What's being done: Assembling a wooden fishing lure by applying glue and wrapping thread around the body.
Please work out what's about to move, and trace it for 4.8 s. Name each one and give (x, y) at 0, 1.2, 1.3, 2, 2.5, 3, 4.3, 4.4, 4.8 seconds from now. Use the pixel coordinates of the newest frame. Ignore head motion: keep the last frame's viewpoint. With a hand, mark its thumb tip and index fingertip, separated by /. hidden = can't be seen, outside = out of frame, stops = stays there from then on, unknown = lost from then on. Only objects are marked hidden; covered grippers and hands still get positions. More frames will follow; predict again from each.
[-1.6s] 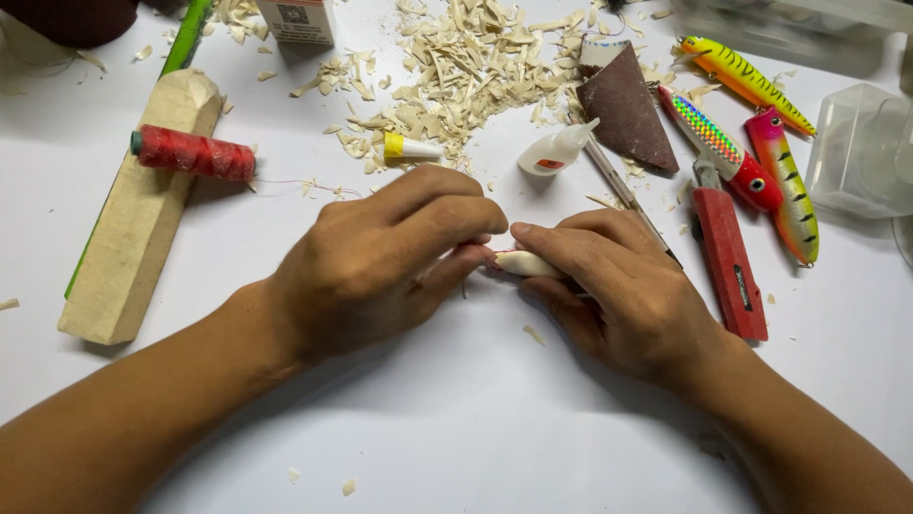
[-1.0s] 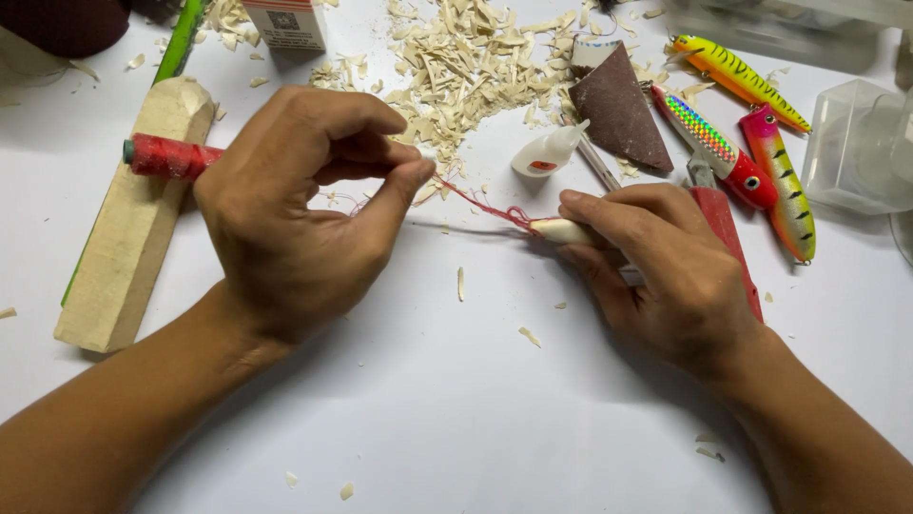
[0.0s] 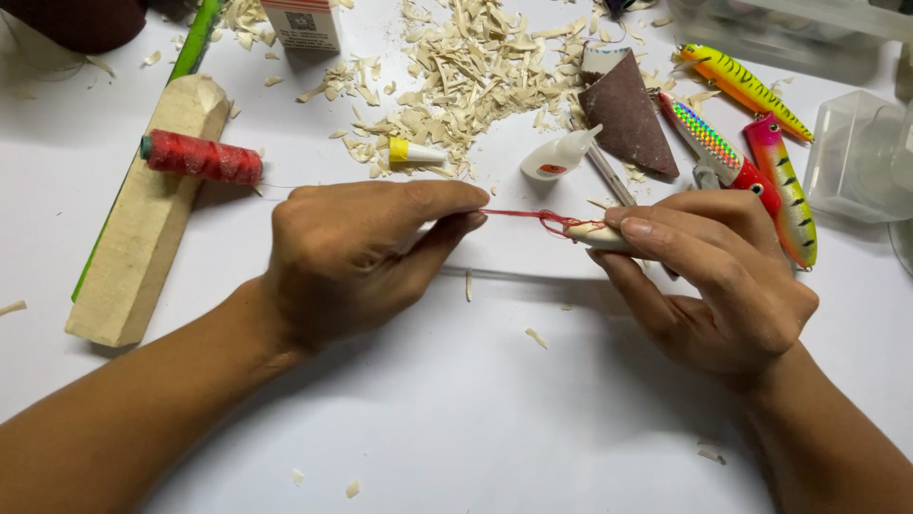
small carved wooden lure body: (602, 236) (519, 288) (508, 277) (471, 265) (471, 265) (472, 267) (557, 370) (555, 370) (547, 371)
red utility knife: (706, 177) (706, 177) (706, 177) (725, 246) (775, 257) (728, 277) (593, 360) stops
bundle of red thread strands: (521, 214) (530, 231) (543, 221) (526, 214) (527, 213) (529, 214) (602, 343) (603, 345) (601, 352)
left hand: (469, 207)/(476, 208) (537, 296)/(526, 322) (524, 288)/(537, 248) (505, 255)/(520, 249) (507, 253)/(522, 248) (511, 260)/(522, 250) (554, 352)/(581, 308) (545, 353)/(574, 312) (544, 348)/(561, 317)
right hand: (602, 245)/(635, 225) (515, 327)/(555, 324) (511, 341)/(553, 317) (696, 262)/(735, 216) (800, 248)/(736, 193) (752, 268)/(666, 264) (586, 328)/(558, 365) (586, 328)/(551, 365) (582, 339)/(540, 348)

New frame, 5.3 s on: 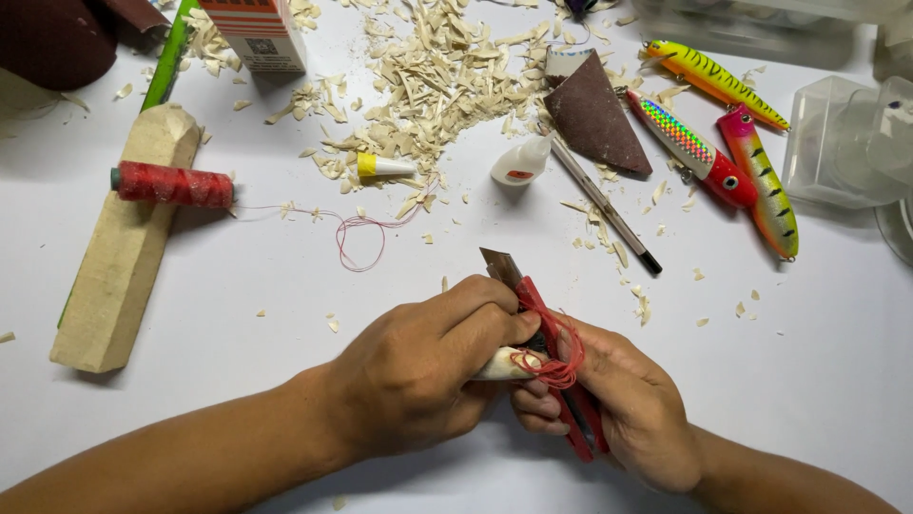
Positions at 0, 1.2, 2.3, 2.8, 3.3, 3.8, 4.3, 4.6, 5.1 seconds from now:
small carved wooden lure body: (505, 364) (498, 340) (478, 337) (465, 335) (501, 331) (522, 371) (521, 360) (499, 338) (487, 314)
red utility knife: (553, 360) (543, 337) (525, 343) (518, 344) (532, 345) (531, 345) (528, 341) (520, 344) (524, 336)
bundle of red thread strands: (568, 347) (569, 317) (541, 308) (530, 302) (555, 318) (564, 354) (566, 351) (545, 332) (541, 299)
left hand: (512, 349)/(528, 323) (532, 342)/(526, 296) (517, 339)/(508, 329) (510, 327)/(508, 349) (520, 349)/(515, 286) (505, 366)/(514, 314) (493, 348)/(492, 329) (527, 354)/(475, 339) (521, 330)/(485, 317)
right hand: (564, 345)/(511, 346) (553, 338)/(510, 264) (532, 365)/(492, 320) (527, 370)/(504, 292) (562, 341)/(497, 346) (552, 346)/(501, 357) (546, 355)/(507, 378) (538, 360)/(493, 363) (544, 345)/(487, 319)

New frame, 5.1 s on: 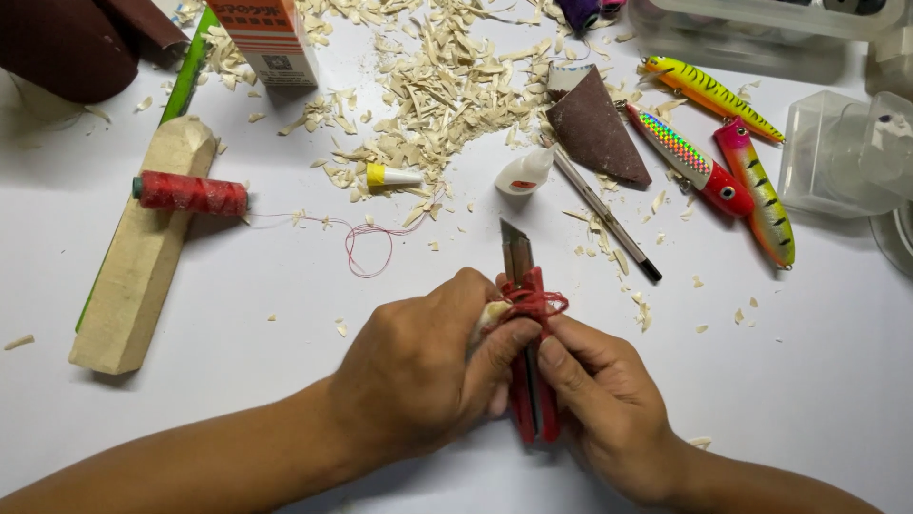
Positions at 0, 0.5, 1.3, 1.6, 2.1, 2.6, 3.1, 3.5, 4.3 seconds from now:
small carved wooden lure body: (491, 317) (455, 302) (385, 272) (401, 269) (443, 302) (478, 298) (488, 305) hidden hidden
red utility knife: (528, 337) (535, 358) (549, 329) (561, 327) (593, 330) (594, 342) (581, 328) (581, 323) (613, 320)
bundle of red thread strands: (544, 303) (552, 316) (418, 223) (440, 223) (481, 251) (509, 271) (512, 271) (515, 264) (494, 273)
left hand: (524, 332)/(489, 320) (528, 318)/(494, 313) (422, 270)/(419, 293) (437, 265)/(434, 260) (487, 312)/(489, 290) (495, 307)/(508, 305) (498, 321)/(505, 303) (500, 332)/(478, 340) (489, 324)/(458, 347)
right hand: (546, 347)/(491, 322) (552, 337)/(514, 373) (560, 335)/(511, 328) (571, 329)/(529, 353) (597, 370)/(565, 300) (576, 350)/(570, 277) (564, 333)/(571, 267) (563, 328)/(576, 264) (598, 320)/(607, 260)

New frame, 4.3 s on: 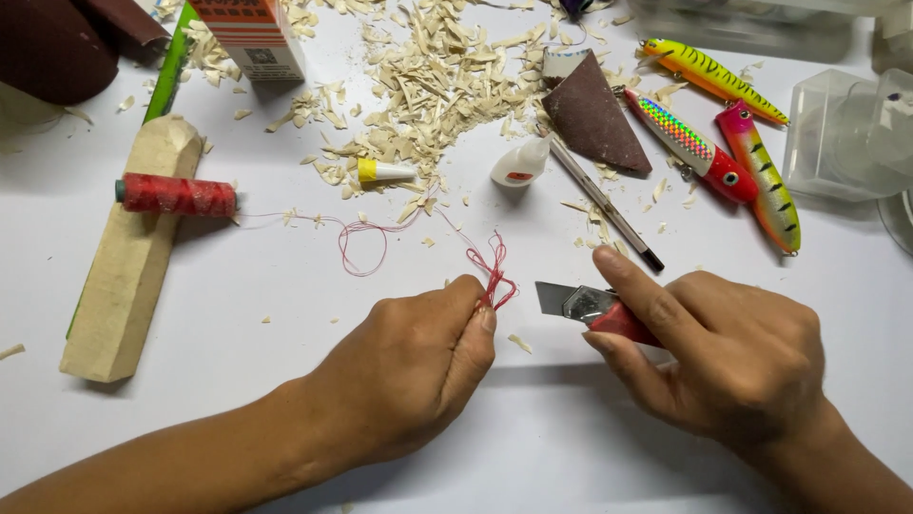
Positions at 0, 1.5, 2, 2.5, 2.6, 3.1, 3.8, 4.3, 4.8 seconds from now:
red utility knife: (616, 317) (616, 346) (607, 339) (590, 337) (589, 335) (610, 335) (615, 339) (610, 339) (604, 325)
bundle of red thread strands: (494, 271) (498, 282) (495, 280) (500, 280) (499, 279) (505, 287) stops
left hand: (490, 323)/(459, 347) (501, 320)/(500, 293) (493, 313)/(494, 287) (501, 334)/(503, 306) (497, 337)/(497, 318) (497, 334)/(491, 332) (495, 332)/(511, 307) (491, 329)/(514, 301) (502, 345)/(497, 340)
right hand: (601, 317)/(609, 255) (604, 360)/(580, 279) (591, 347)/(584, 271) (576, 343)/(565, 275) (576, 343)/(563, 272) (596, 343)/(574, 281) (600, 353)/(568, 269) (599, 355)/(561, 275) (588, 337)/(573, 257)

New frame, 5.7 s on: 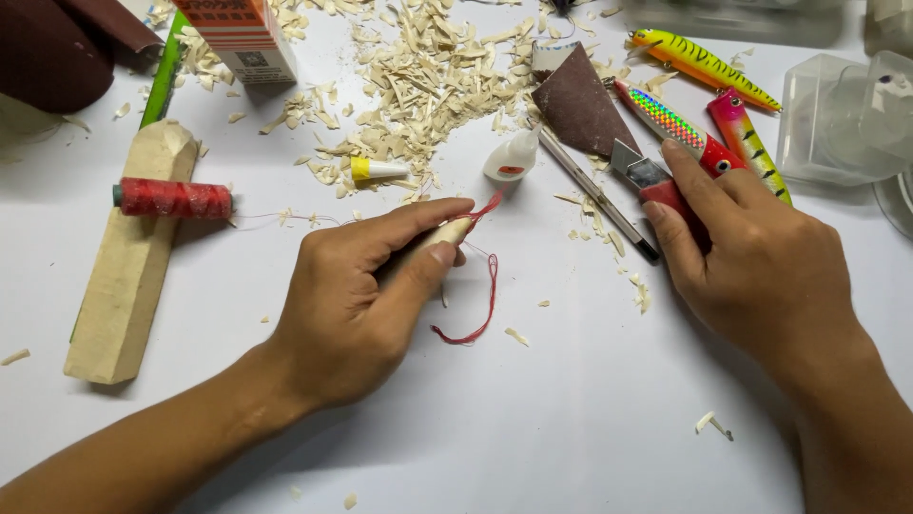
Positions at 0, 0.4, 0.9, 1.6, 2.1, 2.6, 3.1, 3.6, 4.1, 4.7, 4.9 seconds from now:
small carved wooden lure body: (442, 238) (427, 260) (408, 243) (437, 284) (475, 297) (469, 296) (484, 301) (489, 298) hidden hidden hidden
red utility knife: (671, 201) (671, 201) (703, 207) stops
bundle of red thread strands: (484, 323) (484, 323) (484, 323) (534, 322) (521, 312) (514, 309) (518, 299) (513, 293) (513, 287) (519, 262) (518, 260)
left hand: (446, 249)/(468, 205) (458, 269)/(460, 225) (440, 235)/(444, 202) (466, 278)/(463, 268) (470, 273)/(478, 273) (470, 273)/(486, 271) (488, 306)/(492, 284) (488, 296)/(493, 282) (485, 302)/(485, 297) (487, 303)/(494, 292) (488, 301)/(484, 296)
right hand: (662, 207)/(674, 146) (660, 203)/(671, 146) (495, 351)/(484, 310) (551, 319)/(547, 314) (542, 303)/(537, 308) (536, 293)/(530, 292) (538, 295)/(538, 289) (531, 289)/(537, 283) (533, 282)/(537, 274) (519, 303)/(510, 285) (509, 311)/(497, 291)

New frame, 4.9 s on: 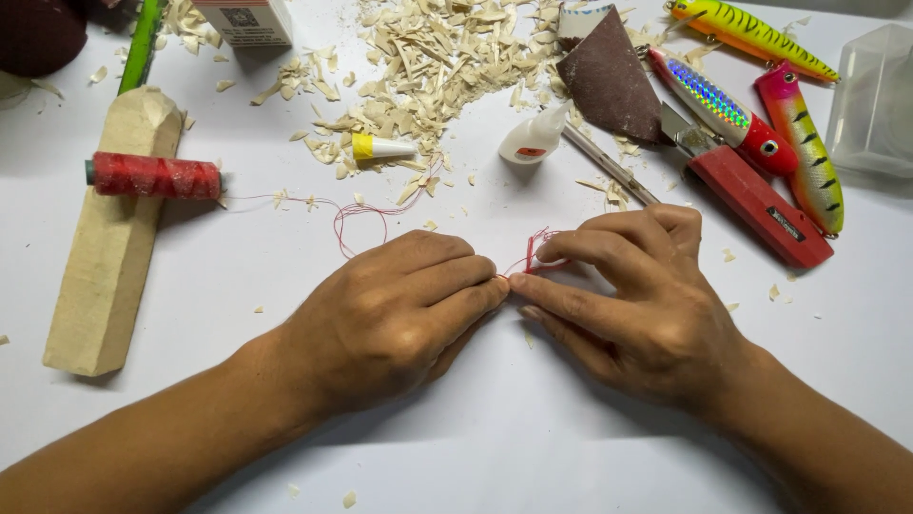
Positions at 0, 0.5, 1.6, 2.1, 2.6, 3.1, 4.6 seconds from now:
small white glue bottle: (532, 138) (532, 138) (532, 138) (532, 138) (579, 180) (601, 284) (579, 303)
left hand: (500, 298)/(496, 291) (501, 302)/(477, 302) (480, 300)/(489, 273) (489, 288)/(474, 285) (486, 290)/(491, 271) stops
right hand: (522, 307)/(511, 285) (517, 317)/(503, 286) (517, 303)/(503, 277) (556, 186)/(593, 109) (536, 194)/(548, 180) (582, 296)/(588, 258) (580, 322)/(572, 280)

